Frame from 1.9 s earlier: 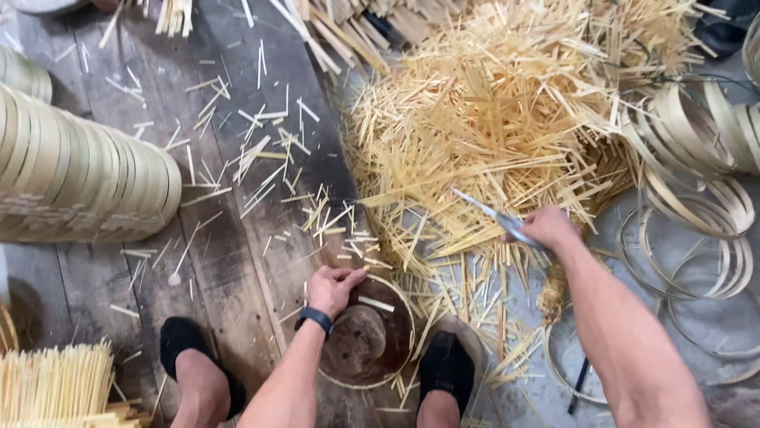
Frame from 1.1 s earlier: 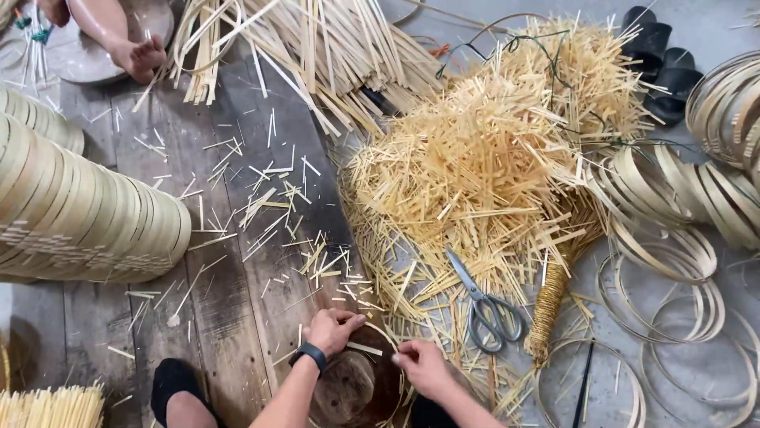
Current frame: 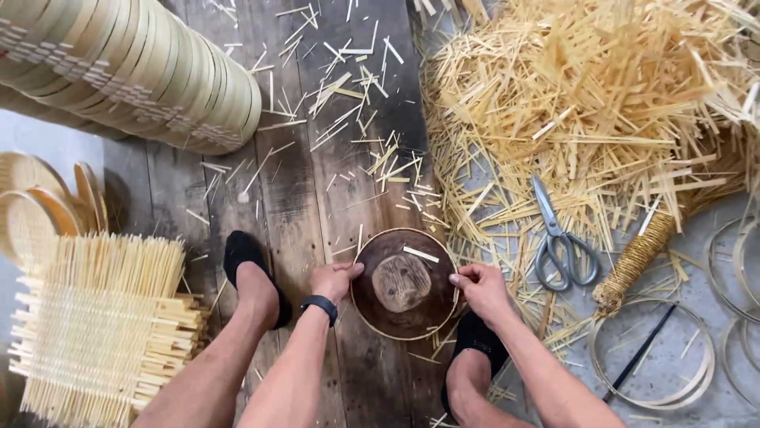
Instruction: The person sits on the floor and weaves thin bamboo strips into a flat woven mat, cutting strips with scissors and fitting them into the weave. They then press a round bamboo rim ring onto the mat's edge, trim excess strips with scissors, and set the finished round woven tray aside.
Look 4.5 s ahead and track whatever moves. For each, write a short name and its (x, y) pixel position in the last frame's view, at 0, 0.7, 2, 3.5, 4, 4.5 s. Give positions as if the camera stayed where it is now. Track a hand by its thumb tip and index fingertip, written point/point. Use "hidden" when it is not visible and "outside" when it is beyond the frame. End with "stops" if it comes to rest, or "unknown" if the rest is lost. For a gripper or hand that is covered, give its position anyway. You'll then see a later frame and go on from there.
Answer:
round dark wooden mold with knob: (404, 284) (409, 264) (556, 268) (564, 251) (567, 252) (574, 254)
round woven bamboo tray: (404, 285) (409, 265) (379, 259) outside outside outside
left hand: (359, 268)/(356, 267) (381, 303)/(381, 294) (362, 301)/(364, 300) outside outside/(7, 5) (203, 227)/(159, 167)
right hand: (452, 277)/(455, 278) (454, 281)/(455, 290) (534, 278)/(584, 243) (548, 270)/(596, 241) (547, 267)/(595, 236) (574, 256)/(610, 200)

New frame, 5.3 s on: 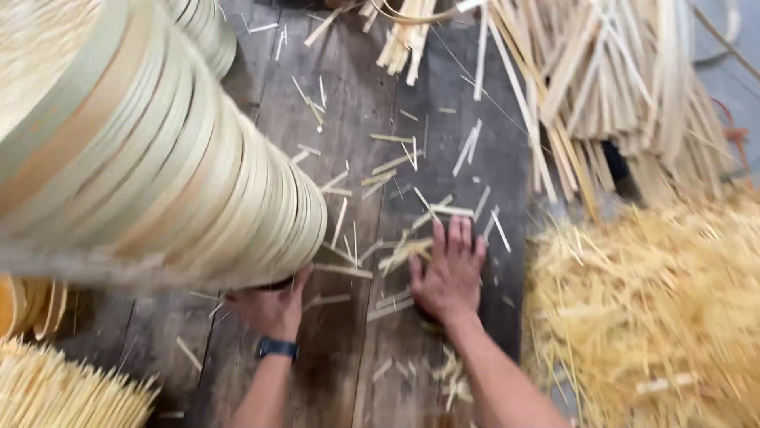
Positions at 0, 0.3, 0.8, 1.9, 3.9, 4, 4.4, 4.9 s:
round woven bamboo tray: (42, 65) (74, 69) outside hidden hidden hidden hidden hidden
tall stack of round bamboo trays: (166, 166) (177, 140) (170, 48) (224, 2) (275, 123) stops
left hand: (313, 270)/(255, 249) (315, 238)/(263, 226) (302, 165)/(227, 149) (313, 127)/(239, 97) unknown
right hand: (415, 255)/(442, 218) (413, 267)/(439, 231) (415, 256)/(441, 220) (423, 253)/(448, 217) outside outside outside outside

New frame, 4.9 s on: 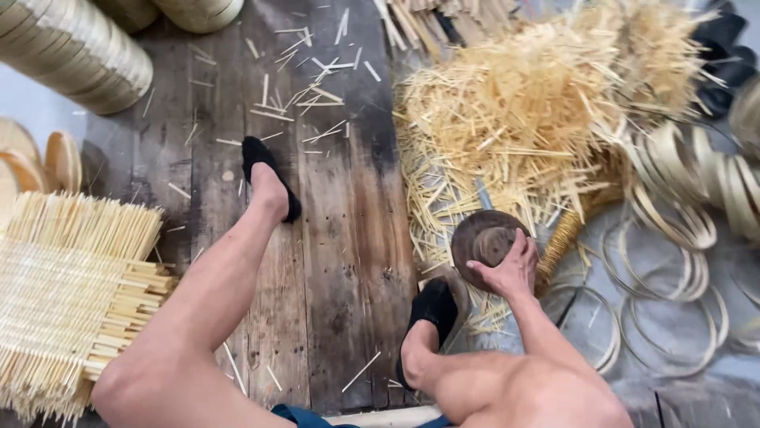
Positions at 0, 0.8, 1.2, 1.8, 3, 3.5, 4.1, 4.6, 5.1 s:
round dark wooden mold with knob: (492, 250) (385, 249) (401, 240) (401, 240) hidden hidden hidden hidden hidden
square woven bamboo mat: (53, 303) (53, 303) outside outside (373, 253) (368, 251) (375, 245) stops
bamboo rim ring: (576, 333) (576, 333) (576, 333) (576, 333) (576, 333) (576, 333) (576, 333) (613, 335) (651, 315)
left hand: (343, 352)/(309, 249) (341, 242)/(332, 225) (137, 280)/(140, 262) (61, 259)/(63, 248) (355, 276)/(321, 254) (356, 285)/(348, 256) (367, 315)/(378, 261) (366, 311)/(379, 257) (380, 298)/(383, 247)
right hand: (473, 264)/(521, 229) (418, 259)/(418, 242) (463, 273)/(460, 271) (474, 277)/(469, 274) (430, 266)/(448, 241) (406, 280)/(416, 251) (572, 266)/(570, 271) (576, 356)/(582, 358) (644, 329)/(654, 316)

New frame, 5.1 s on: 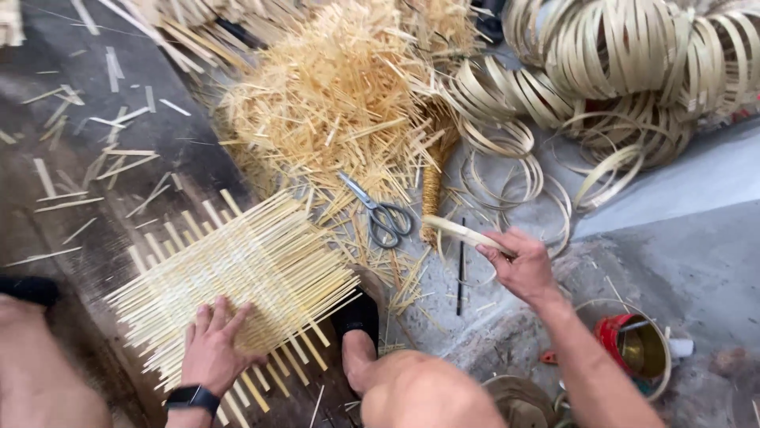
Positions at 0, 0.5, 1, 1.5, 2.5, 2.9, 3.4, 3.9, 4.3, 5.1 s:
square woven bamboo mat: (235, 297) (225, 303) (225, 303) (225, 303) (225, 303) (225, 303) (225, 303) (225, 303) (218, 314) (223, 301)
bamboo rim ring: (471, 238) (233, 322) (260, 402) (196, 316) (236, 306) (236, 303) (249, 304) (244, 302) (227, 324) (227, 311)
left hand: (268, 347)/(246, 295) (183, 295)/(222, 297) (103, 330)/(177, 363) (84, 347)/(108, 350) (179, 340)/(172, 338) (188, 336)/(179, 332) (204, 334)/(197, 330) (198, 335)/(193, 332) (179, 305)/(169, 306) (194, 269)/(188, 262)
right hand: (481, 246)/(483, 231) (253, 327)/(213, 289) (175, 371)/(166, 362) (250, 231)/(239, 251) (281, 267)/(277, 252) (277, 261)/(280, 254) (285, 259)/(289, 252) (286, 260)/(289, 252) (243, 344)/(228, 295) (225, 362)/(198, 330)

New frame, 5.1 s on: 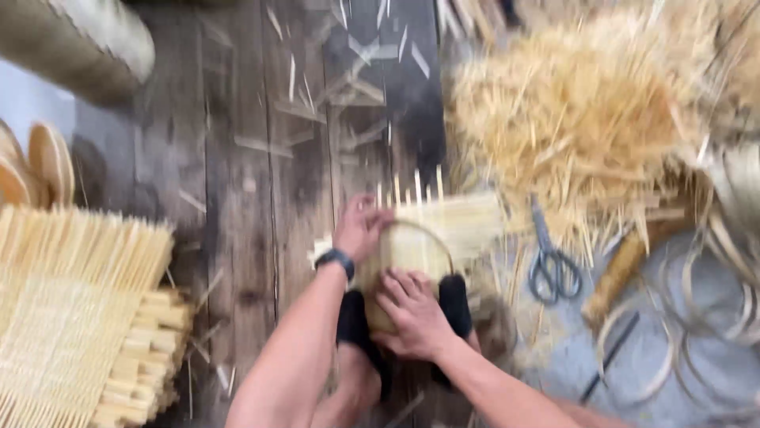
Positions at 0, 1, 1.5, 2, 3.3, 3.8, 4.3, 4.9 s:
grey metal scissors: (549, 256) (549, 256) (533, 265) (527, 276) (471, 292) (466, 261) (460, 267) (446, 253)
round dark wooden mold with knob: hidden hidden (388, 273) (396, 275) (397, 273) (405, 275) (402, 280) (403, 284)
square woven bamboo mat: (410, 262) (411, 267) (394, 260) (409, 267) (409, 298) (414, 297) (409, 303) (407, 303)
bamboo rim ring: (406, 271) (407, 267) (388, 276) (396, 277) (397, 275) (405, 277) (401, 283) (403, 285)
left hand: (392, 212)/(386, 200) (412, 237)/(384, 228) (377, 325)/(387, 310) (423, 287)/(394, 235) (418, 298)/(410, 244) (420, 305)/(422, 250) (408, 311)/(421, 256) (425, 267)/(361, 212)
right hand: (380, 313)/(377, 273) (595, 256)/(599, 261) (519, 297)/(532, 280) (518, 304)/(525, 295) (471, 310)/(492, 292) (481, 290)/(490, 274) (480, 279)/(487, 273) (466, 268)/(478, 254)

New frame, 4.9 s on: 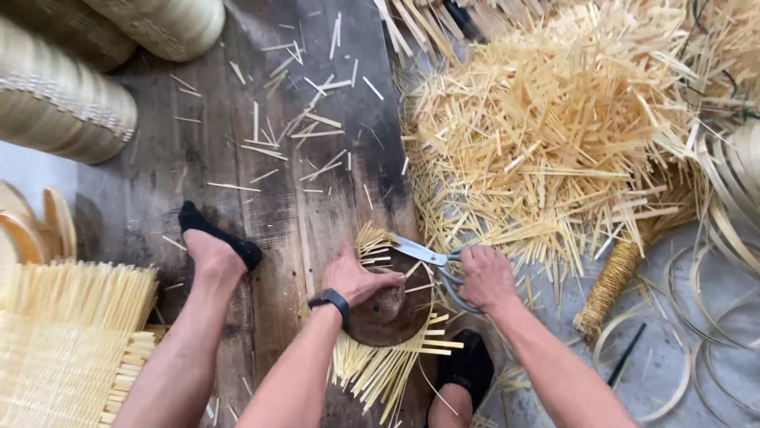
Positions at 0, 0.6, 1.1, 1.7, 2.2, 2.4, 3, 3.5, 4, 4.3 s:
grey metal scissors: (439, 262) (449, 279) (457, 279) (451, 271) (453, 274) (467, 276) (464, 278) (456, 287) (436, 279) (512, 262)
round dark wooden mold with knob: (385, 297) (390, 300) (380, 298) (387, 297) (400, 303) (397, 308) (398, 302) (400, 309) stops
square woven bamboo mat: (385, 315) (360, 316) (354, 301) (371, 281) (388, 287) (391, 292) (399, 297) (400, 309) stops
bamboo rim ring: (385, 298) (392, 301) (380, 300) (389, 298) (400, 304) (397, 309) (398, 304) (400, 311) stops
bunch of bamboo strip offcuts: hidden hidden hidden hidden hidden hidden (440, 242) (436, 259) (444, 262) (491, 223)
left hand: (401, 278)/(341, 234) (407, 318)/(377, 268) (409, 315)/(378, 266) (410, 323)/(399, 274) (406, 340)/(421, 299) (400, 345)/(424, 309) (416, 328)/(401, 275) (411, 341)/(416, 293) (394, 354)/(426, 317) (406, 349)/(422, 310)
right hand: (461, 273)/(472, 258) (466, 299)/(479, 276) (471, 283)/(477, 269) (469, 283)/(478, 268) (460, 283)/(481, 263) (489, 285)/(488, 270) (484, 283)/(489, 269) (469, 285)/(479, 262) (481, 282)/(482, 266) (492, 261)/(493, 255)

